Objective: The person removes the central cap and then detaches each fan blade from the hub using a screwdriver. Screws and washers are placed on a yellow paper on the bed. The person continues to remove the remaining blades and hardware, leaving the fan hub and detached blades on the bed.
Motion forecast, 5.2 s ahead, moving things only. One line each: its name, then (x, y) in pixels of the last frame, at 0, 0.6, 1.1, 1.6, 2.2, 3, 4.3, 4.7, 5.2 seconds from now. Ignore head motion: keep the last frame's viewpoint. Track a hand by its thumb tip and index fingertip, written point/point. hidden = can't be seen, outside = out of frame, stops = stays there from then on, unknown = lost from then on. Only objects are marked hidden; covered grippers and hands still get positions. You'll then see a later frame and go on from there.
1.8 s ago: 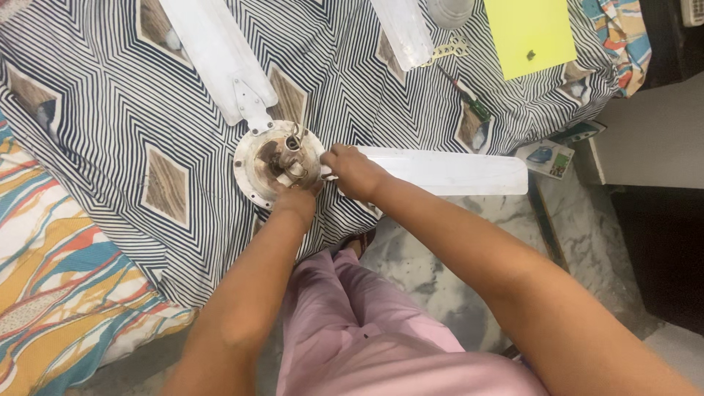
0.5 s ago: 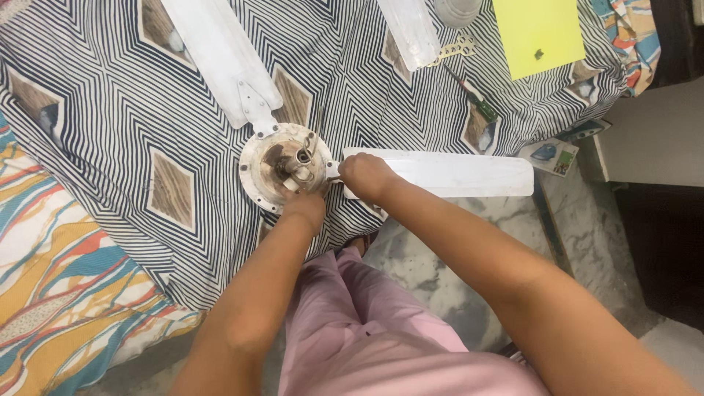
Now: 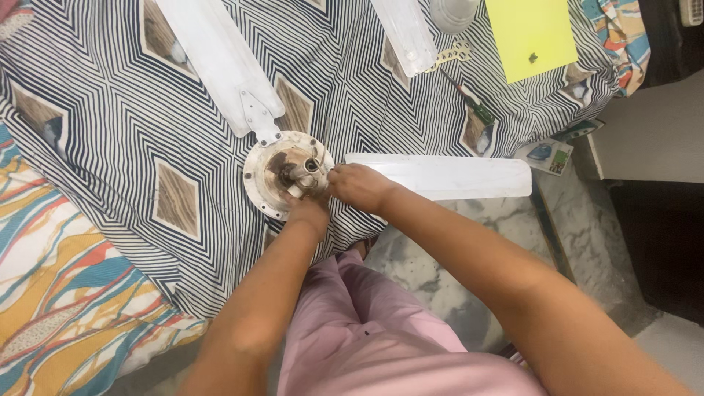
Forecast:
yellow screwdriver: (344, 189) (350, 190) (388, 149) stops
small metal screw with washer: hidden hidden hidden hidden hidden hidden (404, 205) (469, 287) outside
left hand: (317, 222)/(326, 193) (315, 229)/(325, 190) (312, 227)/(326, 190) (313, 228)/(321, 200) (313, 231)/(321, 201) (315, 226)/(318, 213) (403, 214)/(402, 193) (466, 301)/(468, 280) outside
right hand: (341, 192)/(337, 191) (356, 196)/(363, 194) (351, 190)/(346, 175) (338, 186)/(337, 184) (334, 196)/(339, 190) (336, 188)/(327, 179) (421, 207)/(417, 197) (484, 289)/(475, 272) outside

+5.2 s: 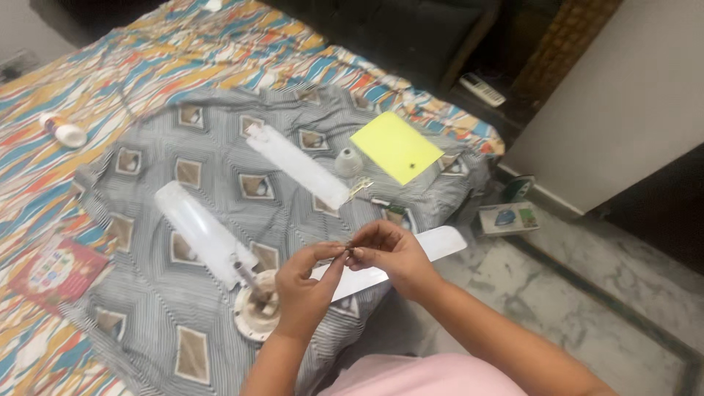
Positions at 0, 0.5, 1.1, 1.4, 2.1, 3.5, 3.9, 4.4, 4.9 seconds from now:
small metal screw with washer: (349, 250) (458, 221) (455, 184) (425, 174) (387, 179) hidden hidden hidden hidden
left hand: (341, 258)/(338, 250) (451, 233)/(452, 222) (447, 196)/(448, 180) (415, 178)/(418, 169) (398, 188)/(399, 177) (453, 182)/(452, 179) (446, 182)/(444, 181) (432, 195)/(427, 195) (429, 203)/(428, 202)
right hand: (359, 251)/(356, 241) (467, 235)/(470, 223) (462, 199)/(464, 176) (431, 186)/(434, 167) (432, 198)/(430, 186) (482, 175)/(480, 171) (460, 180)/(458, 177) (427, 167)/(424, 168) (469, 207)/(465, 206)

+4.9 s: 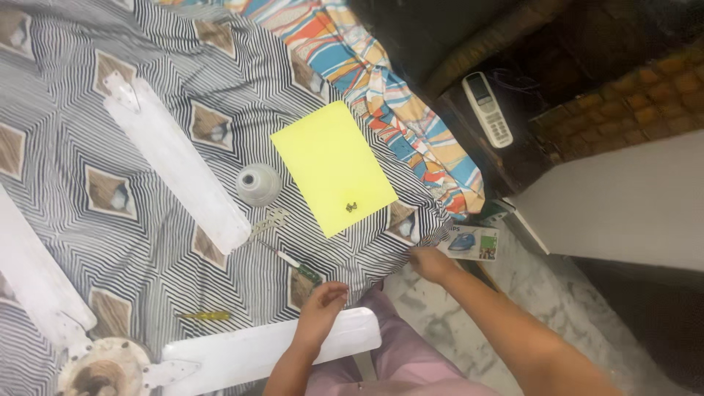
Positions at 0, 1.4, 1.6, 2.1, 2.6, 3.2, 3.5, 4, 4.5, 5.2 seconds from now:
yellow screwdriver: (206, 316) (206, 316) (206, 316) (206, 316) (206, 316) (233, 323) (227, 320) (179, 391) (174, 395) (165, 394)
left hand: (343, 299)/(345, 290) outside outside outside outside outside outside/(207, 389) outside/(215, 381) outside/(219, 377) outside/(229, 373)
right hand: (415, 264)/(411, 258) outside outside outside outside (257, 321)/(255, 309) (251, 327)/(253, 309) (196, 388)/(208, 371) (193, 390)/(207, 376) (189, 380)/(197, 376)

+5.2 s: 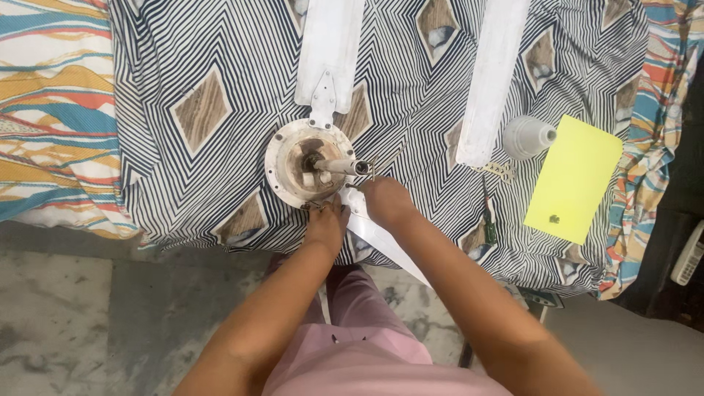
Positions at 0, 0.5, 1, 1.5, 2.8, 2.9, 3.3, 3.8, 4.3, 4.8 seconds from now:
right hand: (370, 194)/(371, 195) (353, 184)/(357, 178) (359, 192)/(369, 197) (369, 189)/(373, 182) (367, 190)/(372, 188) (369, 196)/(363, 192) (372, 186)/(375, 183) (372, 190)/(365, 183) (371, 193)/(361, 185) (372, 193)/(376, 189)

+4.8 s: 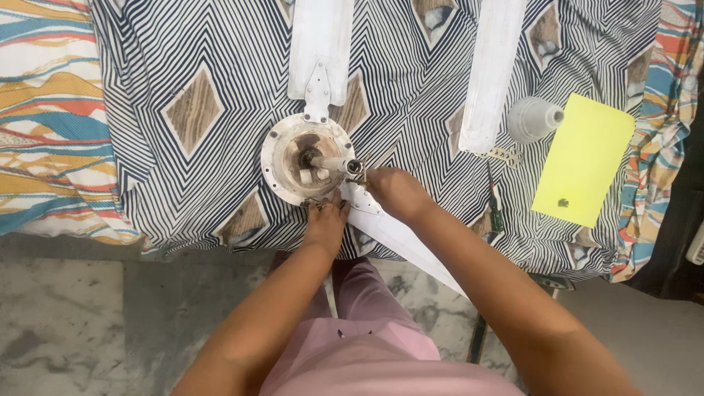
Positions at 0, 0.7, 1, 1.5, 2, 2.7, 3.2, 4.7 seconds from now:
yellow screwdriver: (362, 183) (361, 183) (358, 187) (355, 183) (364, 182) (364, 182) (364, 181) (434, 163)
right hand: (369, 188)/(372, 183) (371, 193)/(373, 192) (355, 193)/(368, 181) (368, 195)/(366, 193) (364, 176)/(367, 179) (361, 194)/(359, 190) (375, 171)/(375, 182) (351, 182)/(360, 178)

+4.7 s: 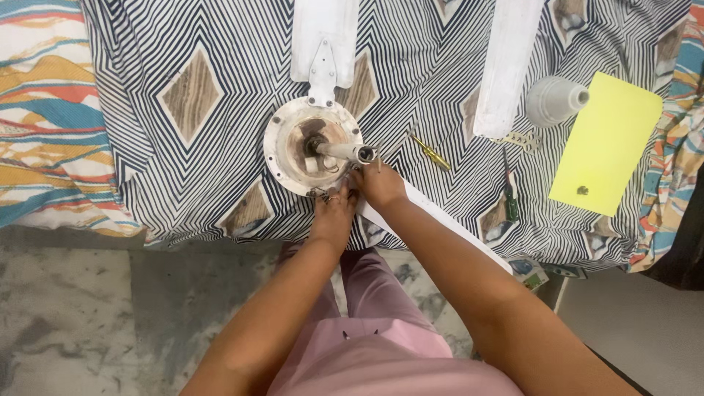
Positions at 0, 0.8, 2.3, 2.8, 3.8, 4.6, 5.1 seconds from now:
white fan blade: (431, 222) (431, 222) (454, 235) (522, 301) outside outside outside
left hand: (342, 218)/(353, 192) (342, 217)/(355, 189) (342, 220)/(364, 189) (366, 286)/(385, 250) (436, 395)/(448, 344) outside outside
right hand: (354, 172)/(364, 167) (371, 166)/(373, 165) (427, 197)/(429, 201) (492, 232)/(483, 224) outside outside outside

